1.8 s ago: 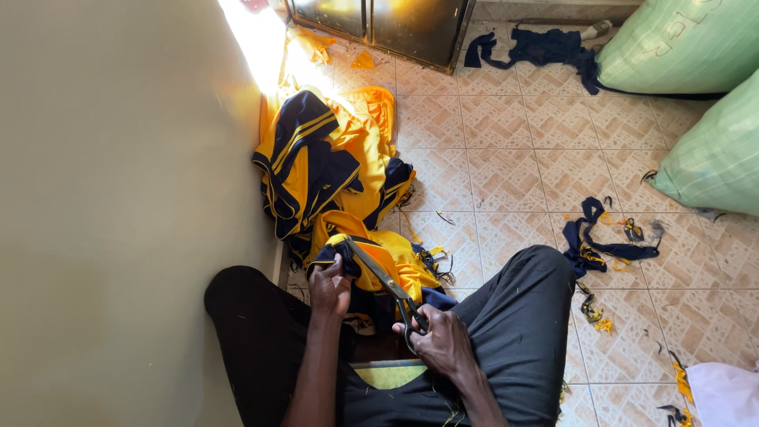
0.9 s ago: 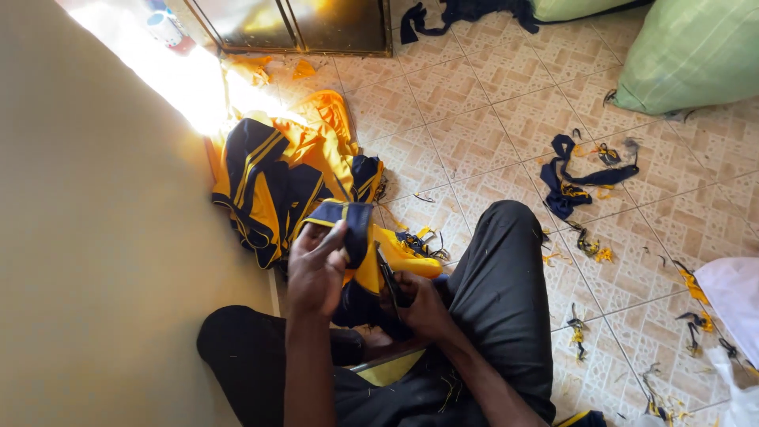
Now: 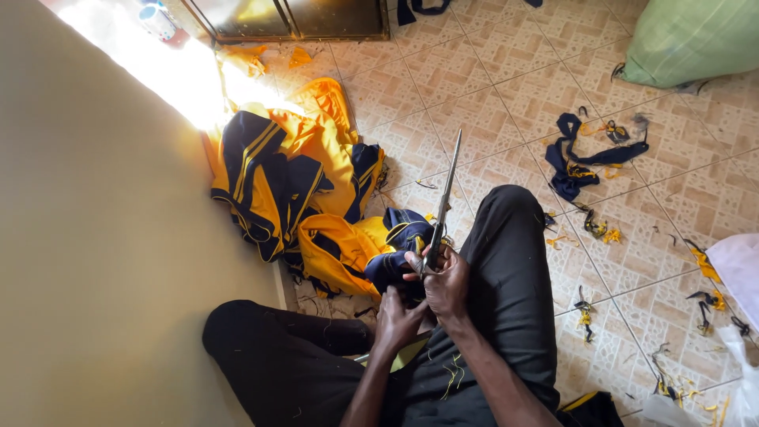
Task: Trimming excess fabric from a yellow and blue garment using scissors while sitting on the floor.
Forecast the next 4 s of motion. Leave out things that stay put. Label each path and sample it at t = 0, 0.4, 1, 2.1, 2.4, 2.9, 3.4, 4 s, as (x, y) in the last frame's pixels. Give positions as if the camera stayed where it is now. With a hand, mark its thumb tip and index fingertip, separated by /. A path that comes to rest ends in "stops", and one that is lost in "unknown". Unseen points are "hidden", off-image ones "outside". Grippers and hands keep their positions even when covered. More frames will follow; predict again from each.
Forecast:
large metal scissors with black handles: (442, 213) (434, 211) (383, 238) (391, 232) (405, 224) (364, 208) (426, 212) (447, 207)
left hand: (430, 298)/(405, 294) (356, 261)/(359, 264) (372, 266)/(371, 268) (363, 268)/(364, 270) (321, 249)/(326, 250) (406, 270)/(397, 276) (343, 270)/(344, 268) (356, 269)/(347, 266)
right hand: (408, 256)/(422, 255) (401, 250)/(417, 255) (377, 288)/(391, 280) (384, 287)/(397, 277) (409, 271)/(415, 268) (382, 283)/(382, 273) (400, 255)/(414, 254) (417, 247)/(429, 249)

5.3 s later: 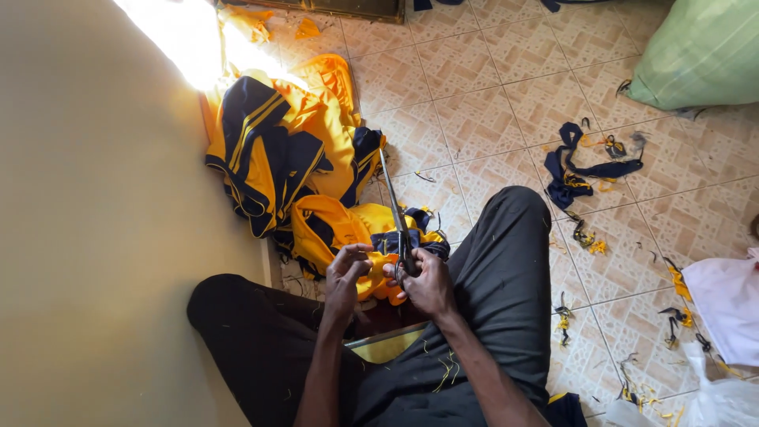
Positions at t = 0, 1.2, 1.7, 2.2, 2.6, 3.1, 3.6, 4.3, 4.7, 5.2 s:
large metal scissors with black handles: (398, 222) (443, 206) (442, 205) (395, 220) (382, 249) (364, 270) stops
yellow and navy garment: (359, 243) (365, 250) (368, 249) (360, 245) (352, 256) stops
left hand: (371, 259)/(371, 246) (397, 309)/(381, 278) (389, 310)/(378, 305) (381, 252)/(377, 254) (327, 240)/(317, 222) (323, 243)/(307, 215) (320, 245)/(300, 215) (322, 245)/(292, 217) (324, 246)/(295, 218) (332, 250)/(305, 217)
right hand: (385, 266)/(395, 265) (415, 251)/(430, 248) (415, 248)/(428, 248) (391, 264)/(406, 262) (374, 293)/(409, 296) (364, 323)/(411, 304) (365, 324)/(408, 305) (367, 325)/(413, 305) (373, 320)/(415, 304) (372, 317)/(414, 304)

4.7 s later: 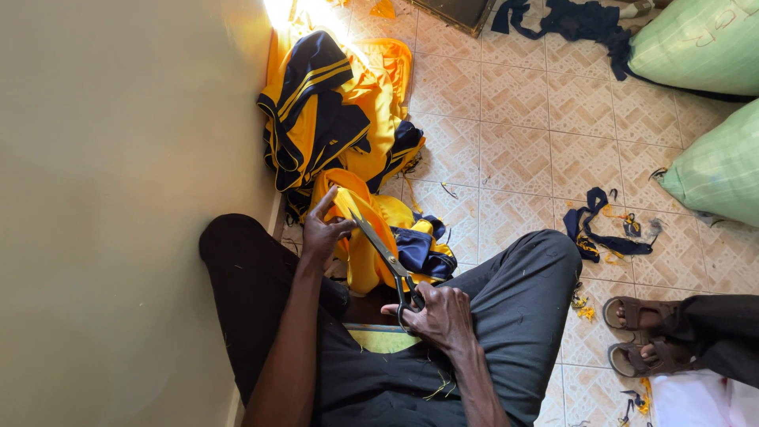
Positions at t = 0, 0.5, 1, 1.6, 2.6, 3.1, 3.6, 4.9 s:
left hand: (359, 223)/(336, 186) (366, 229)/(347, 189) (365, 225)/(344, 187) (375, 237)/(354, 192) (359, 216)/(348, 196) (363, 223)/(349, 196) (373, 226)/(357, 198) (374, 233)/(361, 204)
right hand: (385, 310)/(430, 308) (385, 307)/(429, 307) (383, 306)/(430, 308) (389, 301)/(422, 307) (391, 302)/(421, 307) (390, 299)/(421, 304) stops

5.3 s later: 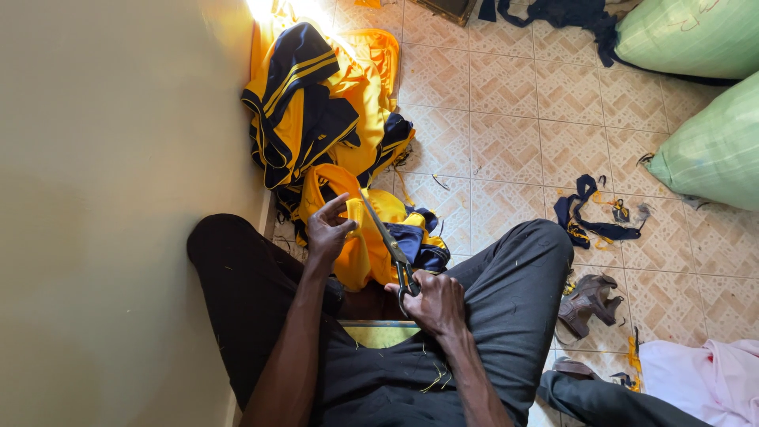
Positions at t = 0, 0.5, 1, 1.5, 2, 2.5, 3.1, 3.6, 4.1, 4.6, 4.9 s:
large metal scissors with black handles: (393, 248) (438, 215) (509, 222) (464, 210) (424, 219) (447, 210) (391, 247) (389, 250) (394, 244) (398, 244) (402, 243)
yellow and navy garment: (368, 234) (371, 233) (382, 240) (391, 234) (381, 228) (387, 234) (380, 233) stops
left hand: (358, 225)/(349, 193) (414, 283)/(433, 229) (382, 284)/(378, 282) (395, 246)/(385, 264) (416, 245)/(414, 253) (379, 218)/(378, 227) (335, 201)/(325, 191) (336, 199)/(335, 194) (343, 197)/(343, 193) (355, 218)/(338, 178) (360, 228)/(358, 206)
right hand: (388, 287)/(416, 294) (409, 256)/(427, 261) (462, 244)/(472, 253) (441, 246)/(456, 260) (426, 264)/(433, 263) (425, 251)/(434, 255) (393, 287)/(418, 290) (401, 295)/(417, 282) (409, 285)/(421, 277) (417, 291)/(422, 276) (417, 289)/(422, 278)

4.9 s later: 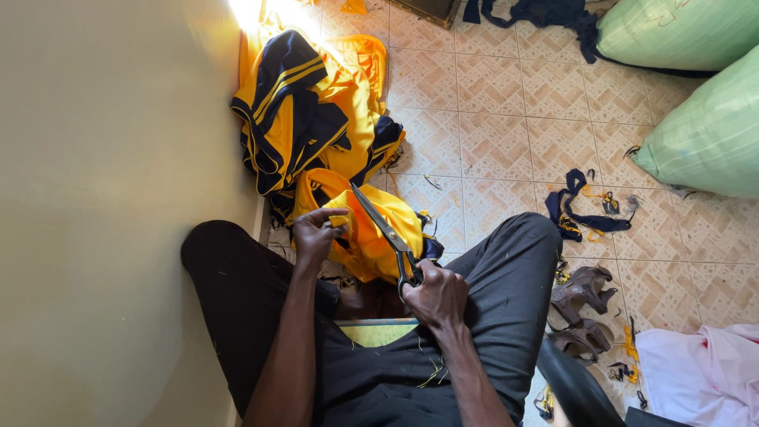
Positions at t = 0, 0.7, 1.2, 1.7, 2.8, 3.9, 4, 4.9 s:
large metal scissors with black handles: (395, 241) (384, 256) (396, 248) (398, 244) (385, 255) stops
left hand: (354, 228)/(350, 207) (336, 205)/(332, 209) (335, 202)/(335, 205) (314, 207)/(314, 192) (336, 208)/(325, 191) (353, 219)/(343, 188) (352, 220)/(342, 189) (365, 229)/(346, 181)
right hand: (411, 285)/(416, 274) (404, 294)/(417, 285) (409, 289)/(419, 283) (415, 289)/(421, 291) (395, 293)/(411, 289) (375, 296)/(409, 293) (376, 295)/(412, 296) (371, 295)/(414, 299)

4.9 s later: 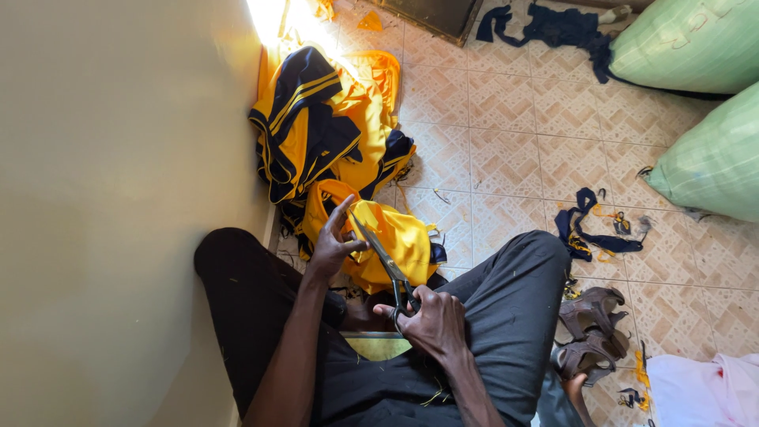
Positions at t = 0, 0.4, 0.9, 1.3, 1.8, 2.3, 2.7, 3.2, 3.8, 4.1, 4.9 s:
large metal scissors with black handles: (393, 269) (394, 268) (391, 271) (389, 270) (392, 269) (389, 272) (391, 270) (390, 267) (390, 262) (394, 262) (438, 222)
left hand: (372, 242)/(355, 194) (370, 241)/(359, 200) (366, 237)/(352, 201) (366, 236)/(351, 203) (363, 240)/(355, 202) (357, 228)/(346, 202) (358, 233)/(346, 200) (366, 240)/(350, 195) (376, 246)/(358, 198) (378, 246)/(360, 199) (383, 266)/(384, 243)
right hand: (375, 309)/(418, 315) (384, 304)/(422, 314) (379, 310)/(420, 316) (374, 311)/(417, 317) (385, 306)/(425, 315) (378, 311)/(418, 318) (385, 308)/(423, 318) (376, 307)/(419, 316) (377, 298)/(415, 313) (384, 296)/(420, 313) (418, 263)/(422, 264)

